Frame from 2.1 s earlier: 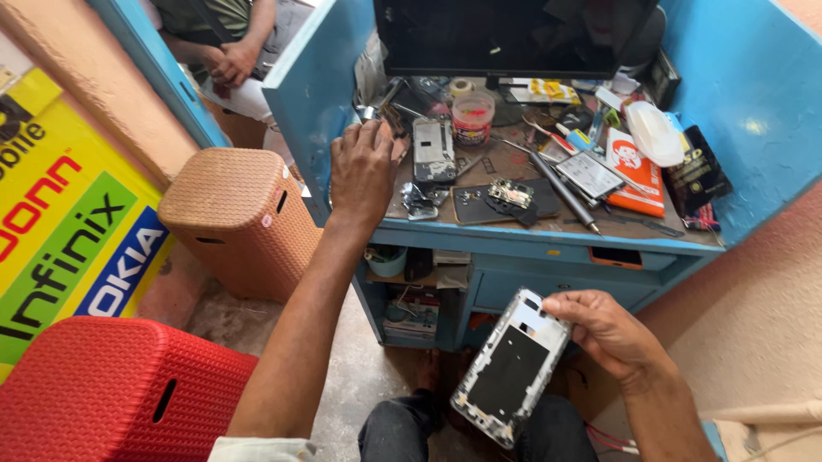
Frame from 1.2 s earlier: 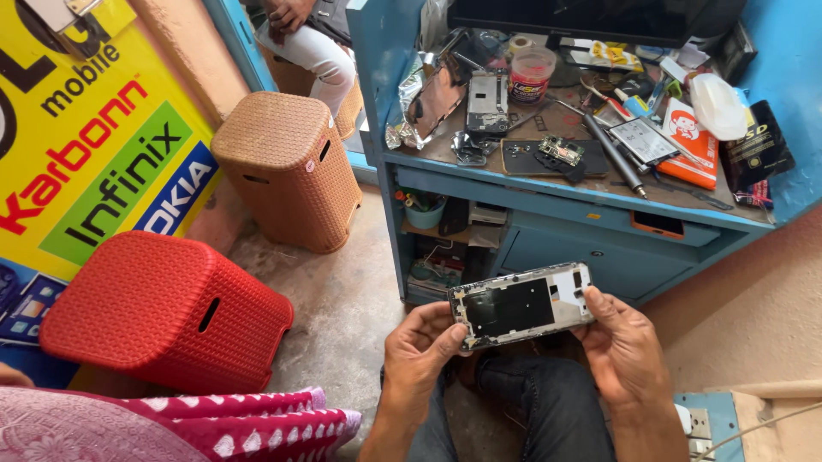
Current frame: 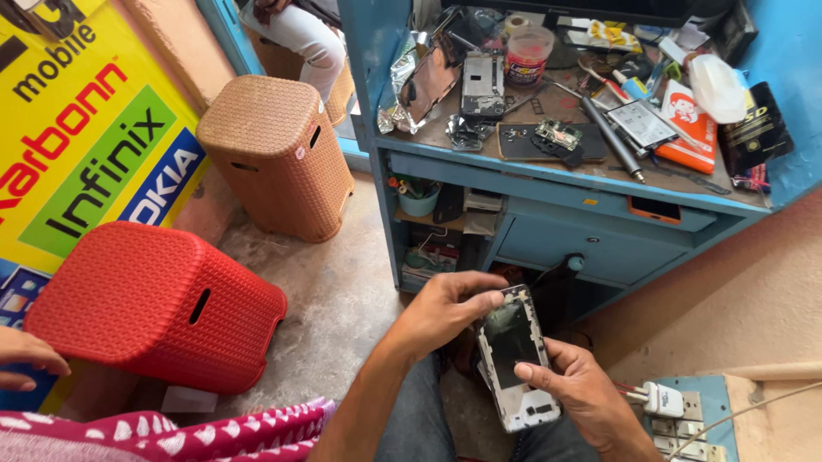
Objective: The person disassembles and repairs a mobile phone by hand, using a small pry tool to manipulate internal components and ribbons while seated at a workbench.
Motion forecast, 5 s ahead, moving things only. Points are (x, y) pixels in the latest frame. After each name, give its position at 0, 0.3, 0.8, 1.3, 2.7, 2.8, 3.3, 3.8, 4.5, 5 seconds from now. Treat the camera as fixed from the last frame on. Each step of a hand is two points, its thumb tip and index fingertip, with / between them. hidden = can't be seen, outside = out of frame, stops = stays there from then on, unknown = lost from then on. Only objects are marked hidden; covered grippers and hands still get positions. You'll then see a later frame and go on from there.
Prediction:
silver and black phone chassis: (516, 358) (522, 344) (509, 346) (517, 352) (561, 318) (563, 315) (565, 318) (569, 327) (570, 346) (556, 335)
left hand: (498, 299)/(502, 285) (489, 306)/(484, 300) (480, 302)/(481, 296) (475, 301)/(487, 306) (478, 104)/(490, 100) (513, 167)/(517, 160) (528, 254)/(543, 252) (514, 267)/(534, 260) (519, 289)/(509, 278) (481, 173)/(473, 173)
right hand: (521, 366)/(510, 353) (524, 360)/(520, 352) (511, 364)/(517, 364) (524, 357)/(515, 355) (569, 323)/(559, 315) (570, 320)/(561, 314) (568, 329)/(558, 319) (571, 333)/(561, 328) (569, 353)/(559, 344) (564, 336)/(556, 334)

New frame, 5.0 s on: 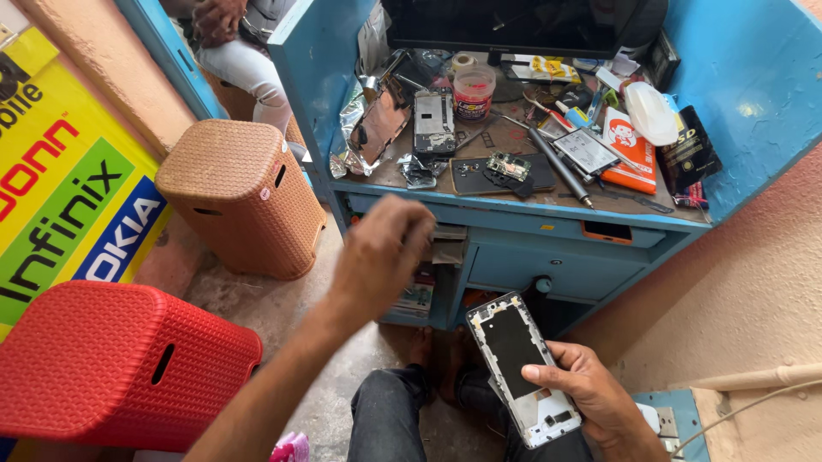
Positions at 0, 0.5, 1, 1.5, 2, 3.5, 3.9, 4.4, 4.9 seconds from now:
silver and black phone chassis: (523, 370) (531, 365) (530, 363) (526, 360) (521, 356) (501, 364) (483, 257) (475, 217) (454, 293)
left hand: (428, 222)/(421, 221) (411, 161)/(420, 156) (415, 147)/(421, 150) (426, 154)/(428, 151) (494, 308)/(496, 284) (462, 306)/(453, 308) (417, 180)/(414, 182) (416, 139)/(420, 142) (447, 269)/(443, 253)
right hand: (530, 370)/(523, 368) (537, 368)/(528, 361) (538, 364)/(528, 358) (531, 363)/(522, 358) (525, 361)/(518, 357) (504, 370)/(496, 365) (484, 259)/(482, 261) (478, 218)/(477, 219) (461, 295)/(457, 298)

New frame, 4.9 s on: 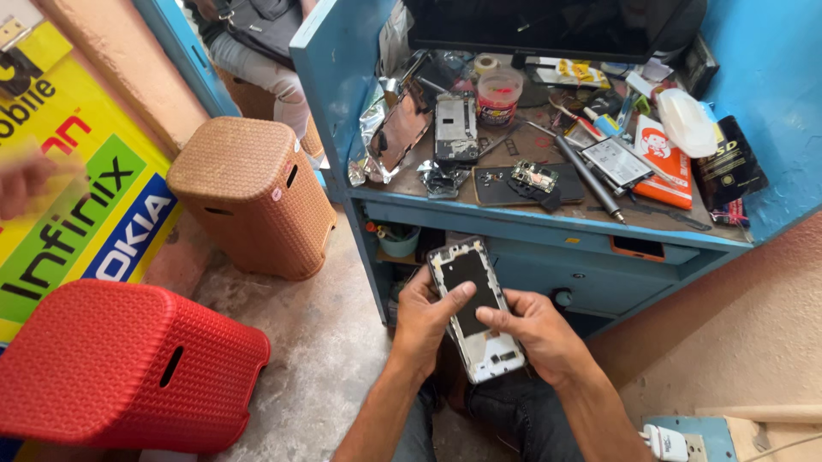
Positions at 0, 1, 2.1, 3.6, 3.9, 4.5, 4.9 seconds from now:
silver and black phone chassis: (475, 309) (480, 391) (471, 406) (441, 379) (442, 376) (444, 379) (445, 385)
left hand: (469, 284)/(465, 267) (481, 363)/(481, 345) (472, 373)/(473, 355) (437, 349)/(437, 328) (439, 348)/(438, 327) (445, 353)/(441, 336) (449, 368)/(442, 345)
right hand: (483, 311)/(478, 313) (497, 328)/(490, 306) (483, 331)/(488, 320) (468, 173)/(471, 172) (464, 168)/(468, 162) (443, 320)/(445, 304) (455, 324)/(464, 322)

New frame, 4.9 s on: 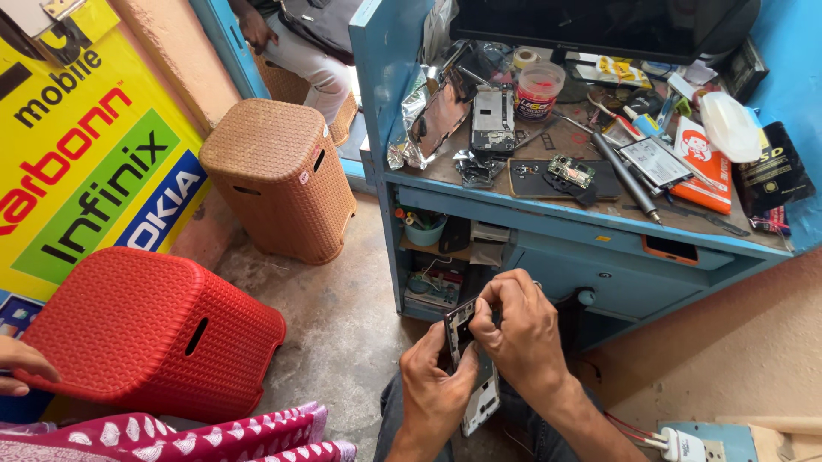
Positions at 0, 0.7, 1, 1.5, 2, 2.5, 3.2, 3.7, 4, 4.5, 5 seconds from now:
silver and black phone chassis: (471, 363) (472, 362) (470, 359) (470, 363) (468, 369) (463, 362) (454, 338) (457, 340) (453, 351) stops
left hand: (476, 347)/(470, 325) (474, 340)/(471, 324) (471, 339)/(466, 324) (473, 344)/(467, 330) (464, 340)/(462, 321) (458, 334)/(457, 313) (452, 314)/(446, 300) (458, 317)/(455, 310) (454, 323)/(453, 311) (448, 324)/(446, 304) (449, 319)/(445, 300)
right hand: (485, 304)/(494, 303) (495, 298)/(496, 295) (476, 311)/(484, 285) (477, 306)/(485, 299) (532, 271)/(523, 277) (502, 157)/(504, 154) (454, 283)/(456, 267) (461, 275)/(474, 275) (508, 231)/(515, 234) (495, 139)/(495, 136) (498, 142)/(495, 137)

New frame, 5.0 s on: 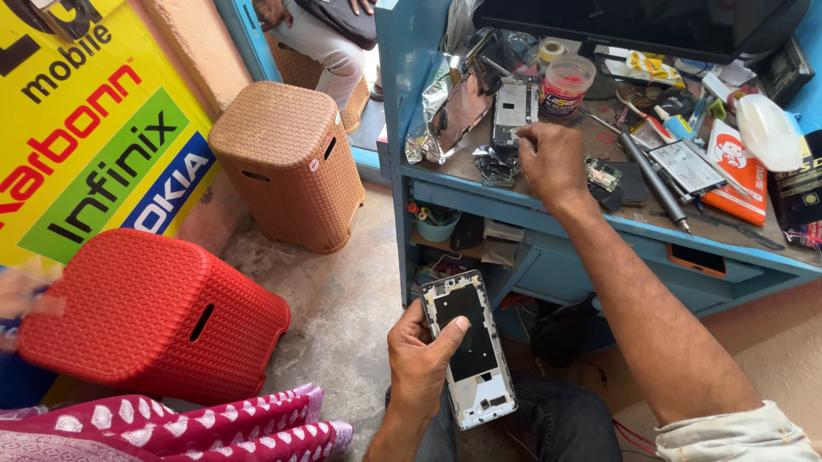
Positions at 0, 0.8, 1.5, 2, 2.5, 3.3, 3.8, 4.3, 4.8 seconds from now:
silver and black phone chassis: (469, 349) (466, 336) (465, 338) (466, 348) (461, 338) (461, 339) (462, 348) (458, 335) (464, 294)
left hand: (465, 321)/(461, 301) (463, 311)/(459, 295) (468, 317)/(462, 311) (466, 320)/(465, 304) (460, 310)/(458, 295) (465, 317)/(464, 308) (459, 318)/(458, 303) (459, 309)/(455, 295) (463, 267)/(460, 246)
right hand: (521, 136)/(518, 130) (491, 225)/(489, 221) (473, 276)/(482, 274) (551, 170)/(551, 186) (505, 188)/(508, 180) (480, 266)/(488, 262) (526, 154)/(527, 141) (477, 277)/(470, 274) (491, 232)/(483, 240)

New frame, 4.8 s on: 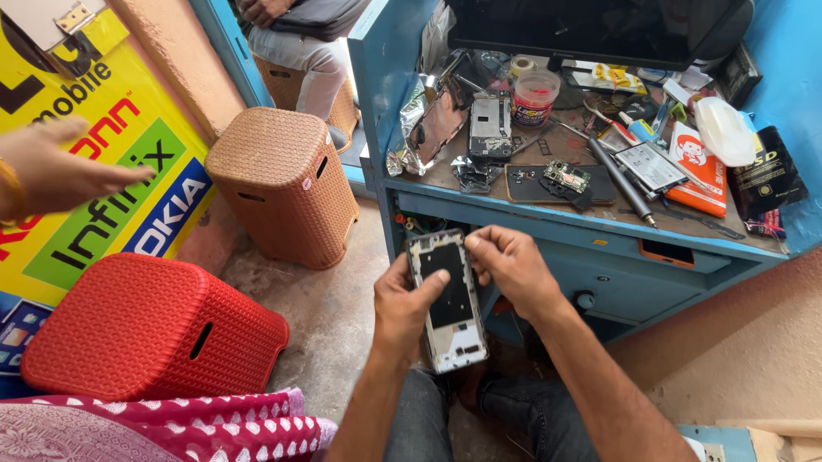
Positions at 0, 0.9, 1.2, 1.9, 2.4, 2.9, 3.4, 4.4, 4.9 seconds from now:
silver and black phone chassis: (447, 300) (461, 209) (463, 204) (444, 200) (443, 199) (447, 199) (452, 201) (447, 188) (445, 186)
left hand: (444, 274)/(441, 254) (465, 181)/(461, 168) (465, 176)/(461, 164) (444, 176)/(438, 158) (445, 176)/(440, 159) (449, 175)/(443, 154) (455, 177)/(455, 162) (450, 164)/(448, 145) (446, 161)/(444, 141)
right hand: (470, 240)/(464, 248) (482, 156)/(489, 160) (487, 148)/(486, 159) (497, 162)/(501, 160) (481, 154)/(480, 158) (470, 156)/(467, 163) (479, 158)/(480, 165) (495, 152)/(498, 157) (512, 150)/(513, 153)

